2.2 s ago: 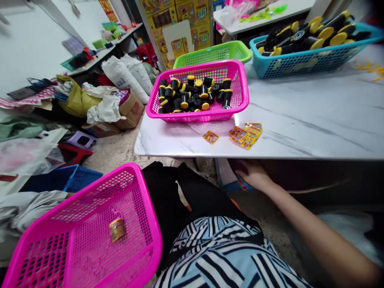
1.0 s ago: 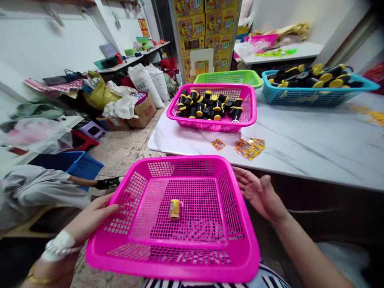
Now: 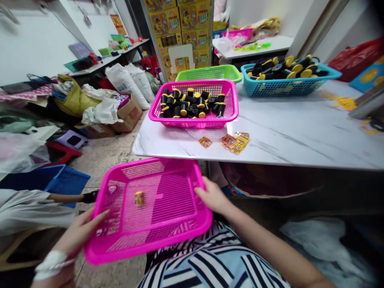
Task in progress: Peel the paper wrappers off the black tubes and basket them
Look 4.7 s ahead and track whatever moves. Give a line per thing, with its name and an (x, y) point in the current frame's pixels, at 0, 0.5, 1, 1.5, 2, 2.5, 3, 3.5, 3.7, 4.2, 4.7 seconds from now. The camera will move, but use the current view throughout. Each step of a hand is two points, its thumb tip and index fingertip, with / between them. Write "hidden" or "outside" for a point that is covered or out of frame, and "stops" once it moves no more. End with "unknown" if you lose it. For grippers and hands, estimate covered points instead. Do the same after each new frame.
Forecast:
pink plastic basket: (151, 208) (212, 190) (194, 184) stops
orange printed wrapper: hidden hidden hidden hidden hidden (215, 139) (204, 141) (199, 159) (201, 152) (193, 153) (181, 153)
left hand: (115, 211)/(115, 209) (172, 183)/(172, 185) (159, 164)/(158, 160) (161, 171)/(164, 170) (204, 146)/(203, 151) (197, 148)/(196, 153) (199, 146)/(201, 150) (194, 153)/(194, 158) (187, 149)/(190, 159) (190, 152)/(192, 158) (177, 145)/(180, 157)
right hand: (198, 191)/(195, 187) (244, 176)/(241, 176) (253, 153)/(250, 149) (228, 137)/(229, 141) (205, 148)/(207, 139) (213, 145)/(214, 144) (207, 144)/(207, 147) (197, 152)/(199, 158) (202, 146)/(204, 153) (195, 157)/(195, 160) (190, 135)/(194, 147)

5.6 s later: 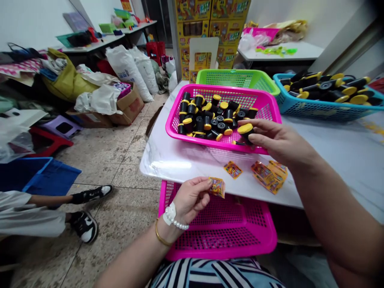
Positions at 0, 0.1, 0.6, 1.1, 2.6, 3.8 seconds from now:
orange printed wrapper: (217, 187) (216, 187) (213, 184) (210, 180) (212, 180) (211, 183)
black tube with yellow cap: (247, 133) (248, 130) (244, 137) (226, 180) (231, 183) (224, 188)
left hand: (213, 181)/(214, 184) (213, 181)/(214, 184) (210, 183)/(208, 182) (207, 176)/(203, 179) (211, 176)/(211, 179) (219, 194)/(210, 177)
right hand: (247, 138)/(240, 123) (245, 134)/(241, 120) (239, 148)/(235, 127) (223, 183)/(221, 174) (227, 183)/(232, 176) (230, 194)/(229, 182)

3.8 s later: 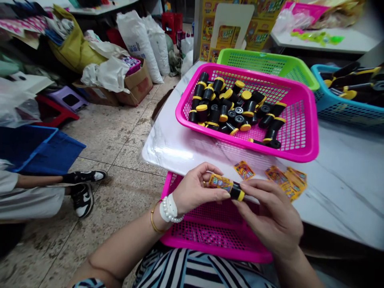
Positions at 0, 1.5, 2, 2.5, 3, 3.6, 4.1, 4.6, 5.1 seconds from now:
orange printed wrapper: (221, 183) (225, 202) (223, 207) (222, 211) stops
black tube with yellow cap: (234, 190) (227, 205) (222, 212) stops
orange printed wrapper: (244, 170) (244, 170) (245, 169) (239, 175) (238, 184) (234, 185) (222, 187) (214, 175) (221, 186)
black tube with yellow cap: (272, 143) (272, 143) (272, 143) (272, 143) (272, 143) (272, 143) (272, 143) (267, 137) (258, 223)
left hand: (230, 198)/(219, 176) (233, 197)/(228, 208) (227, 214)/(218, 196) (237, 179)/(227, 175) (226, 176)/(222, 183) (227, 186)/(222, 188) (222, 182)/(221, 188) (215, 175)/(209, 177) (222, 184)/(217, 185)
right hand: (240, 199)/(244, 187) (236, 209)/(236, 207) (251, 179)/(250, 170) (244, 184)/(243, 185) (243, 182)/(241, 196) (235, 189)/(232, 195) (248, 173)/(244, 173) (264, 142)/(268, 137) (268, 230)/(265, 212)

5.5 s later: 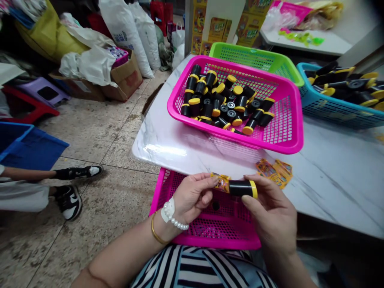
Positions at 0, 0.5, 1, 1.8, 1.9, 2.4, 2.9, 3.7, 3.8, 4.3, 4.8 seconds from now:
orange printed wrapper: (221, 182) (220, 180) (220, 181) (217, 184) (218, 186) (221, 189) (223, 188) (221, 186) (221, 186) (222, 201) (223, 206)
black tube with yellow cap: (242, 189) (242, 184) (236, 186) (226, 188) (226, 188) (224, 191) (226, 189) (225, 188) (225, 189) (224, 202) (225, 208)
left hand: (221, 179)/(219, 184) (217, 174)/(213, 180) (220, 175)/(220, 184) (236, 200)/(229, 186) (239, 199)/(230, 186) (233, 196)/(233, 188) (237, 194)/(230, 188) (230, 183)/(224, 187) (234, 185)/(226, 189) (224, 181)/(222, 197) (226, 190)/(219, 205)
right hand: (241, 195)/(248, 180) (241, 188)/(244, 175) (233, 190)/(243, 181) (227, 197)/(233, 181) (227, 199)/(232, 180) (231, 202)/(232, 187) (228, 198)/(231, 182) (235, 203)/(239, 179) (231, 200)/(234, 186) (231, 203)/(228, 196) (228, 213)/(226, 204)

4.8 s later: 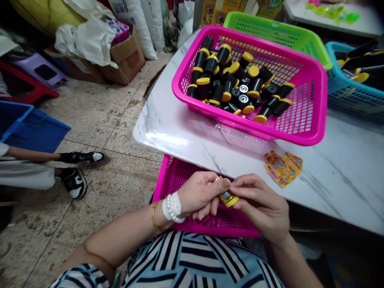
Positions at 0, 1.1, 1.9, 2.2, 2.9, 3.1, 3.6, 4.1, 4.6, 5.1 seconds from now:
orange printed wrapper: (226, 196) (228, 191) (223, 197) (223, 197) (219, 195) (218, 195) (224, 197) stops
black tube with yellow cap: (228, 198) (230, 193) (224, 199) (224, 199) (220, 197) (219, 197) (224, 197) stops
orange printed wrapper: hidden hidden hidden hidden hidden hidden (273, 159) (238, 162) (244, 168) (233, 164)
left hand: (232, 179)/(222, 194) (233, 204)/(237, 190) (227, 181)/(215, 192) (229, 190)/(219, 195) (230, 191)/(223, 198) (229, 191)/(221, 200) (220, 191)/(214, 178) (241, 164)/(233, 172) (233, 162)/(231, 169) (234, 170)/(229, 171)
right hand: (232, 203)/(231, 194) (235, 204)/(240, 194) (224, 203)/(225, 185) (232, 200)/(233, 198) (229, 202)/(231, 194) (226, 204)/(225, 200) (279, 166)/(277, 167) (249, 174)/(259, 152) (246, 163)/(247, 183) (236, 167)/(231, 177)

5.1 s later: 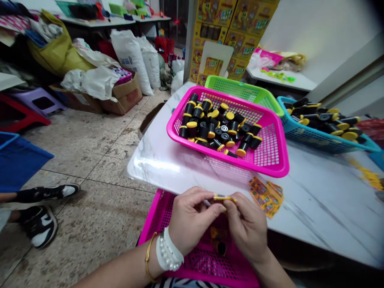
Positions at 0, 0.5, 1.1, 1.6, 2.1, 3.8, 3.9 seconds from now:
orange printed wrapper: (223, 198) (212, 192) (216, 198) (218, 198) (211, 195) (220, 206) (220, 208)
black tube with yellow cap: (231, 154) (233, 151) (247, 204) (233, 197) (231, 195) (225, 208) (225, 210)
left hand: (225, 205)/(220, 206) (208, 190)/(201, 188) (213, 197)/(203, 194) (217, 199)/(204, 196) (214, 198)/(207, 203) (228, 209)/(227, 204) (227, 214)/(228, 205)
right hand: (226, 201)/(223, 212) (234, 154)/(231, 152) (253, 204)/(248, 190) (236, 198)/(233, 188) (234, 198)/(233, 187) (232, 222)/(239, 202) (230, 223)/(234, 207)

